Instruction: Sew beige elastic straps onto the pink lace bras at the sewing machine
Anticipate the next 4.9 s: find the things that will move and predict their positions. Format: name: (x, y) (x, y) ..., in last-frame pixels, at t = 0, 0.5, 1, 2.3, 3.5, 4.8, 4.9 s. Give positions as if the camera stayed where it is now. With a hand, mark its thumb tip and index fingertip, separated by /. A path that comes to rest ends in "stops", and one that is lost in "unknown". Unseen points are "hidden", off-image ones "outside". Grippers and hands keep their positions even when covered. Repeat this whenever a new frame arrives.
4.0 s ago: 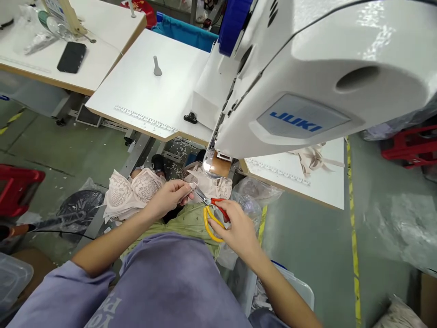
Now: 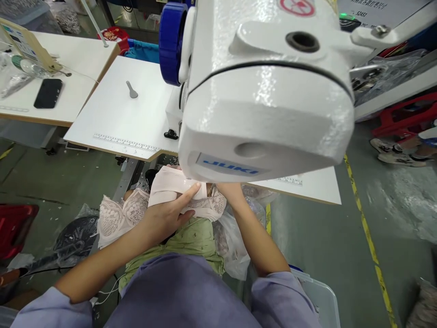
pink lace bra: (186, 195) (186, 194) (187, 194) (189, 193) (212, 223) (213, 205) (205, 205)
left hand: (191, 212)/(195, 186) (190, 211)/(196, 186) (185, 210)/(189, 185) (196, 212)/(187, 178) (203, 241)/(216, 232) (175, 201)/(180, 190) (186, 214)/(187, 201)

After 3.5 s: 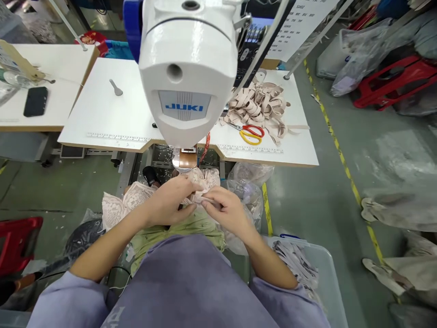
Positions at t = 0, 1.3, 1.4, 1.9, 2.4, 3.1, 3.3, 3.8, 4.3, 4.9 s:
pink lace bra: (199, 187) (205, 182) (199, 186) (181, 189) (206, 175) stops
pink lace bra: (125, 204) (125, 204) (125, 204) (128, 215) (212, 249) (195, 210) (194, 212) (207, 223) (199, 207) (180, 182)
beige elastic strap: hidden hidden hidden hidden hidden hidden (227, 209) (204, 198) (210, 171) (190, 162)
left hand: (193, 203)/(203, 193) (171, 185)/(174, 175) (182, 196)/(183, 185) (108, 221)/(109, 230) (196, 200)/(191, 206) (184, 186)/(184, 181) (182, 188)/(185, 185) (208, 208)/(205, 221) (204, 186)/(212, 188) (179, 171)/(183, 160)
right hand: (204, 200)/(201, 203) (276, 177)/(276, 180) (246, 181)/(254, 180) (184, 187)/(188, 173) (202, 241)/(218, 239) unknown

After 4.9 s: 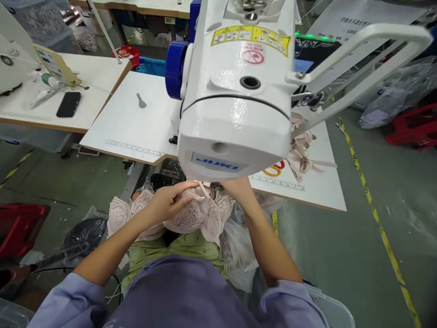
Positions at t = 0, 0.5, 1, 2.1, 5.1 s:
pink lace bra: (191, 211) (190, 227) (193, 219) (195, 216) (200, 195)
left hand: (191, 198)/(196, 185) (197, 202)/(206, 199) (198, 189)/(206, 187) (199, 189)/(207, 187) (192, 201)/(191, 185)

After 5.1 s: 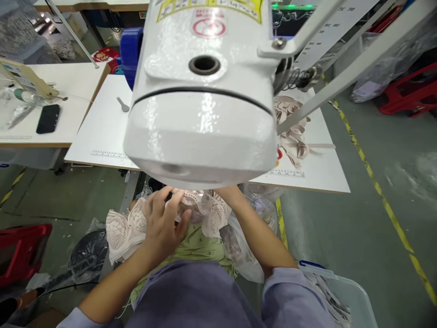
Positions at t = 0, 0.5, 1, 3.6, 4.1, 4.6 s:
pink lace bra: (191, 204) (188, 204) (186, 206) (191, 226) (195, 226) (198, 225)
left hand: (186, 209)/(182, 192) (148, 192)/(150, 187) (157, 191)/(160, 186) unknown

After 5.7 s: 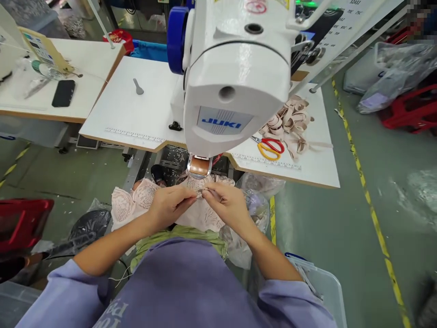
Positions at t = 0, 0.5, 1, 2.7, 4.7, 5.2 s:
pink lace bra: (199, 210) (201, 208) (201, 207) (206, 185) (203, 196) (195, 203)
beige elastic strap: hidden hidden hidden hidden (207, 164) (197, 174)
left hand: (194, 197)/(196, 197) (195, 196)/(197, 197) (197, 194)/(192, 198) (191, 175)/(199, 168) unknown
right hand: (205, 192)/(201, 193) (201, 197)/(200, 205) (203, 196)/(199, 197) (213, 166)/(209, 166) (201, 189)/(200, 190) unknown

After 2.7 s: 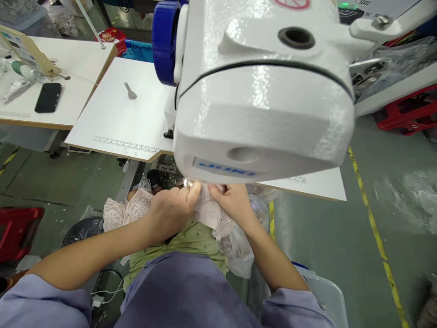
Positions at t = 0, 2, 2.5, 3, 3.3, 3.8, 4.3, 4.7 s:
red and yellow scissors: (273, 156) (273, 156) (273, 156) (273, 156) (273, 156) (273, 156) (263, 159) (211, 239)
pink lace bra: (205, 208) (201, 219) (192, 225) (185, 229) (187, 242) (190, 234) (199, 225) (189, 237)
beige elastic strap: hidden (205, 182) (194, 193) (183, 205) (176, 212) (177, 204) (179, 199) (177, 210)
right hand: (212, 184)/(207, 184) (199, 211)/(198, 212) unknown

